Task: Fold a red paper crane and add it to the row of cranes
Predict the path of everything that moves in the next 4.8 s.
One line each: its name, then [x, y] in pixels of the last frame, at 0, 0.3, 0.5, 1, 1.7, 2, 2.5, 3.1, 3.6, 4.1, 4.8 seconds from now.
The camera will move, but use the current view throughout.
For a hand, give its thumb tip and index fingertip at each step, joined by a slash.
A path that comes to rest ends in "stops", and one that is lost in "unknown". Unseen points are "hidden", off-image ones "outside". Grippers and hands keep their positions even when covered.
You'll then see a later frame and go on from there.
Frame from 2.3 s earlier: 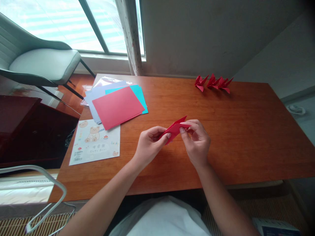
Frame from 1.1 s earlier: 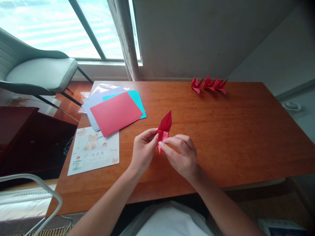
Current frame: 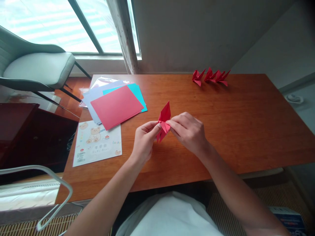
left hand: [165, 124]/[165, 123] [164, 123]/[166, 125] [164, 124]/[166, 126] [161, 124]/[166, 126] [168, 127]/[166, 123] [170, 129]/[166, 126] [162, 126]/[162, 124] [158, 121]/[162, 124] [161, 123]/[164, 121] [162, 123]/[165, 121] [164, 123]/[167, 120]
right hand: [170, 125]/[166, 124] [169, 125]/[170, 127] [167, 125]/[167, 126] [162, 132]/[153, 128] [168, 116]/[163, 118] [166, 119]/[162, 121] [161, 133]/[152, 130] [165, 137]/[155, 133] [169, 124]/[168, 121] [167, 123]/[166, 122] [169, 122]/[168, 122]

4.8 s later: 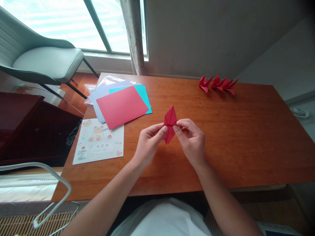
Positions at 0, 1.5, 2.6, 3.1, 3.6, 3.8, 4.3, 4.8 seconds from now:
partly folded red paper crane: [170, 125] [169, 127] [172, 123] [170, 126] [169, 134] [168, 131] [162, 136] [164, 136]
right hand: [175, 127]/[174, 127] [170, 129]/[172, 126] [173, 128]/[171, 126] [175, 127]/[177, 119] [174, 131]/[167, 129] [175, 130]/[170, 123] [170, 141]/[160, 139] [171, 139]/[162, 137]

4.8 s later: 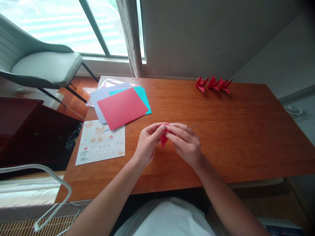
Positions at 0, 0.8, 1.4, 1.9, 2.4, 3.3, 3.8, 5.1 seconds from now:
partly folded red paper crane: [164, 134] [168, 133] [170, 133] [171, 128] [170, 128] [173, 130] [167, 135] [168, 136]
left hand: [166, 125]/[170, 126] [169, 125]/[173, 127] [167, 126]/[173, 127] [175, 131]/[174, 130] [174, 132]/[173, 131] [176, 133]/[176, 132] [171, 131]/[171, 132] [171, 126]/[173, 131]
right hand: [171, 138]/[162, 135] [173, 128]/[171, 125] [174, 126]/[173, 127] [175, 125]/[173, 124] [175, 127]/[175, 123] [179, 124]/[179, 121] [172, 141]/[165, 141] [171, 130]/[170, 129]

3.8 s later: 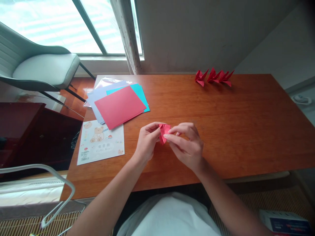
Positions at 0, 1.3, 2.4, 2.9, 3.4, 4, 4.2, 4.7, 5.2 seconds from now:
partly folded red paper crane: [164, 132] [166, 134] [171, 135] [170, 136] [171, 136] [171, 137] [172, 135] [172, 136] [173, 138]
right hand: [170, 138]/[162, 139] [169, 127]/[168, 126] [172, 127]/[173, 125] [170, 129]/[170, 127] [171, 129]/[171, 128] [172, 128]/[171, 130] [173, 128]/[172, 128] [174, 128]/[173, 128] [173, 129]/[174, 131]

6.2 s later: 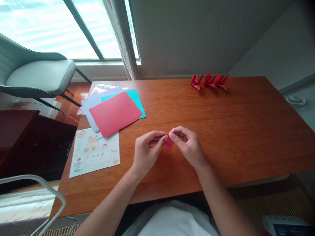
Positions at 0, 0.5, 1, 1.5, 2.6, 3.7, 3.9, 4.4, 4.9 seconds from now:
partly folded red paper crane: [169, 142] [170, 140] [170, 137] [167, 136] [162, 131] [160, 130] [160, 130] [162, 129] [165, 127]
left hand: [168, 138]/[168, 138] [171, 137]/[169, 140] [173, 139]/[170, 141] [168, 135]/[164, 138] [168, 134]/[168, 132] [163, 134]/[164, 130] [163, 133]/[164, 128] [168, 137]/[163, 133] [167, 135]/[165, 135]
right hand: [170, 135]/[170, 137] [171, 132]/[172, 134] [173, 131]/[174, 132] [171, 135]/[171, 138] [175, 135]/[169, 132] [170, 138]/[166, 136] [170, 138]/[166, 136] [170, 135]/[167, 134] [174, 133]/[170, 128]

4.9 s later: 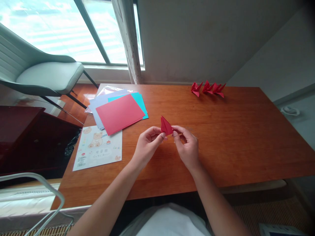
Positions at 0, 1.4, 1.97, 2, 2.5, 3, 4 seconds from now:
partly folded red paper crane: [166, 127] [171, 135] [165, 143] [165, 144] [166, 144] [168, 143] [172, 145]
left hand: [168, 134]/[166, 134] [170, 140]/[170, 140] [165, 137]/[167, 137] [165, 138]/[167, 138] [168, 138]/[166, 140] [169, 137]/[168, 136] [176, 147]/[174, 148]
right hand: [174, 133]/[170, 128] [171, 137]/[171, 136] [166, 143]/[165, 143] [166, 143]/[165, 143] [164, 144]/[167, 145] [168, 138]/[169, 142] [173, 135]/[173, 140]

